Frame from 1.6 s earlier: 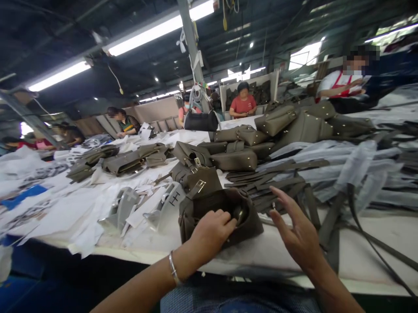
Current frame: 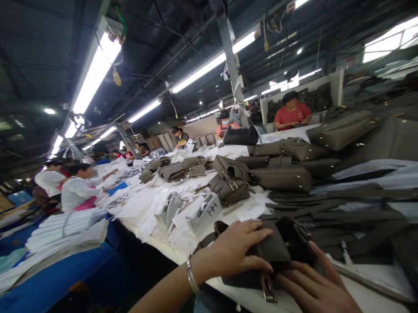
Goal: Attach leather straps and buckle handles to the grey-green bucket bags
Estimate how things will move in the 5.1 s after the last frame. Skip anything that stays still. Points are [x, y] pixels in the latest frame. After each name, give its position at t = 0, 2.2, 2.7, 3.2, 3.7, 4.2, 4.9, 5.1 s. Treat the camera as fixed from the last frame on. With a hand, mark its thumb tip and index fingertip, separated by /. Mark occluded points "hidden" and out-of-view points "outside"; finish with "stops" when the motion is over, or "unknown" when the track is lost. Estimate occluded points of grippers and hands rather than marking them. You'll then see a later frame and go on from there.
grey-green bucket bag: [265, 252] [250, 240] [264, 257] stops
leather strap in plastic sleeve: hidden outside [302, 256] [267, 276] [229, 210] [257, 218] [273, 227] [270, 227]
left hand: [276, 279]/[275, 230] [325, 276]/[320, 260] [287, 249]/[297, 266] [238, 282]/[235, 312] [191, 204]/[191, 200] [252, 214]/[254, 206] [256, 230]/[256, 231] [255, 230]/[257, 230]
right hand: [292, 290]/[271, 278] outside [349, 265]/[306, 257] [338, 251]/[322, 244] [329, 235]/[317, 240] [335, 236]/[321, 233] [363, 247]/[357, 246] [356, 249]/[345, 240]

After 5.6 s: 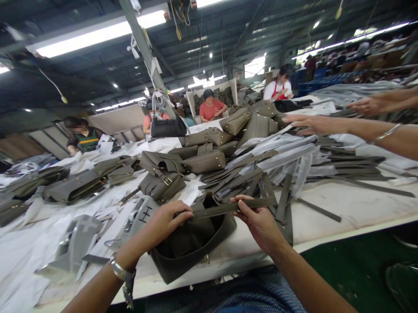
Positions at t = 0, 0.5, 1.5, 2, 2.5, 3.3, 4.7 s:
grey-green bucket bag: [193, 239] [193, 239] [197, 235] [196, 236] [195, 238] [195, 244] [203, 242]
leather strap in plastic sleeve: [193, 214] [196, 205] [183, 207] [182, 210] [178, 215] [178, 223] [153, 235]
left hand: [191, 213]/[191, 216] [220, 197]/[214, 205] [210, 194]/[203, 211] [210, 201]/[202, 212] [206, 206]/[199, 216] [214, 211]/[207, 222] [209, 215]/[213, 205]
right hand: [240, 202]/[237, 199] [233, 193]/[228, 191] [223, 207]/[217, 200] [217, 215]/[214, 207] [216, 215]/[216, 208] [215, 218]/[216, 214] [221, 219]/[221, 219]

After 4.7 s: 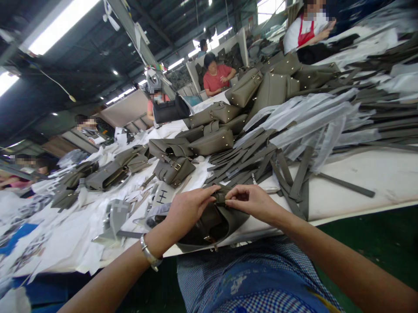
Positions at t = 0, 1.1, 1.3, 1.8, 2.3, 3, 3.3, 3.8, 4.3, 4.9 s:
leather strap in plastic sleeve: [160, 220] [167, 213] [166, 213] [164, 214] [162, 218] [163, 222] [163, 223] [163, 221] [163, 225] [160, 225]
white-handled screwdriver: [270, 190] [270, 190] [270, 190] [270, 190] [270, 190] [270, 190] [270, 190] [270, 190] [250, 187] [248, 198]
left hand: [213, 199]/[218, 189] [226, 208]/[224, 198] [221, 208]/[219, 198] [222, 210]/[222, 198] [221, 202]/[211, 191] [223, 205]/[218, 198] [224, 207]/[217, 201] [220, 207]/[216, 200] stops
right hand: [225, 203]/[226, 202] [239, 202]/[237, 203] [254, 200]/[254, 201] [228, 205]/[230, 203] [230, 198]/[232, 203] [230, 202]/[229, 207] [231, 204]/[231, 201] [229, 203]/[231, 205] [255, 189]/[252, 189] [237, 207]/[233, 205]

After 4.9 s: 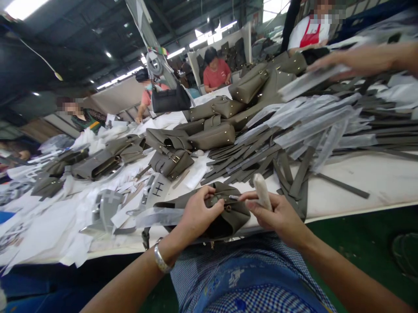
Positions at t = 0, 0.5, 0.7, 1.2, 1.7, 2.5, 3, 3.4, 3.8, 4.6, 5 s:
grey-green bucket bag: [212, 215] [208, 216] [209, 217] [209, 217] [201, 219] [201, 219] [201, 219] [186, 227] [177, 236] [195, 223] [203, 218]
leather strap in plastic sleeve: [160, 217] [157, 220] [157, 222] [152, 219] [177, 209] [119, 204] [142, 196] [141, 175] [171, 169] [168, 167] [92, 193]
white-handled screwdriver: [261, 191] [240, 203] [241, 205] [253, 180] hidden hidden hidden hidden hidden hidden hidden
left hand: [223, 200]/[219, 195] [221, 203]/[219, 196] [220, 206]/[220, 197] [221, 201]/[218, 186] [142, 231]/[144, 211] [48, 247]/[66, 220] [118, 252]/[109, 233] [122, 251]/[118, 238] [101, 241]/[96, 228] [148, 201]/[150, 193] [171, 177]/[170, 171]
right hand: [245, 201]/[238, 199] [232, 211]/[227, 210] [232, 211]/[228, 209] [239, 190]/[236, 192] [212, 172]/[207, 163] [71, 202]/[74, 166] [96, 196]/[120, 186] [108, 197]/[126, 188] [137, 206]/[163, 203] [121, 221]/[104, 211] [44, 240]/[45, 245]

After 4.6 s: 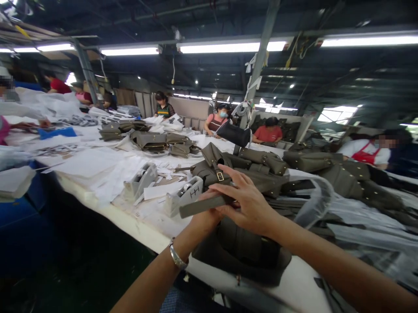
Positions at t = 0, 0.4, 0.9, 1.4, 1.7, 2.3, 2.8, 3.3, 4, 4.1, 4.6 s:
leather strap in plastic sleeve: [317, 196] [301, 186] [286, 193] [274, 204] [271, 202] [278, 199] [278, 201] [272, 207] [273, 210] [275, 212] [297, 190]
left hand: [232, 200]/[234, 196] [252, 195]/[251, 189] [259, 197]/[258, 199] [263, 199]/[268, 198] [260, 194]/[266, 190] [258, 204]/[259, 190] [245, 202]/[242, 193] [240, 199]/[238, 191] [244, 204]/[242, 195] [247, 205]/[244, 195] [239, 207]/[237, 201]
right hand: [219, 202]/[211, 187] [232, 187]/[215, 188] [273, 184]/[265, 174] [269, 184]/[262, 185] [268, 185]/[261, 185] [278, 182]/[271, 179] [311, 164]/[299, 172] [270, 188]/[280, 201] [259, 189]/[270, 201] [254, 192]/[262, 202] [245, 201]/[240, 199]

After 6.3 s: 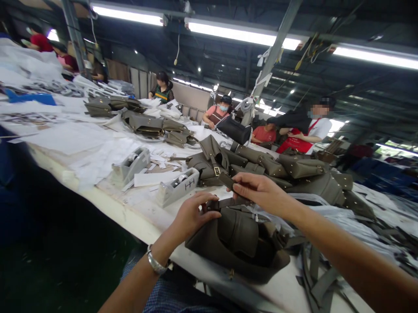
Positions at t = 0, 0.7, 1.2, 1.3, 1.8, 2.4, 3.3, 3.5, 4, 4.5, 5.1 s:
grey-green bucket bag: [236, 243] [239, 244] [241, 245] [240, 243] [238, 242] [237, 241] [240, 239] [241, 240] [245, 240] [254, 243] [252, 238]
leather strap in plastic sleeve: [294, 198] [288, 200] [284, 199] [283, 198] [280, 197] [279, 194] [288, 194] [289, 195] [277, 187] [295, 189] [290, 189]
left hand: [220, 211]/[218, 198] [225, 212]/[222, 202] [227, 216]/[224, 206] [225, 215]/[223, 205] [223, 212]/[219, 198] [194, 213]/[189, 195] [180, 222]/[176, 235] [171, 228]/[167, 240] [245, 197]/[247, 197] [258, 200]/[255, 208] [255, 195]/[252, 185]
right hand: [231, 187]/[232, 192] [233, 202]/[236, 207] [224, 205]/[236, 213] [222, 205]/[233, 212] [220, 207]/[218, 198] [225, 212]/[224, 207] [232, 212]/[232, 206] [231, 210]/[230, 203] [263, 206]/[255, 208] [285, 180]/[268, 182] [259, 197]/[244, 192]

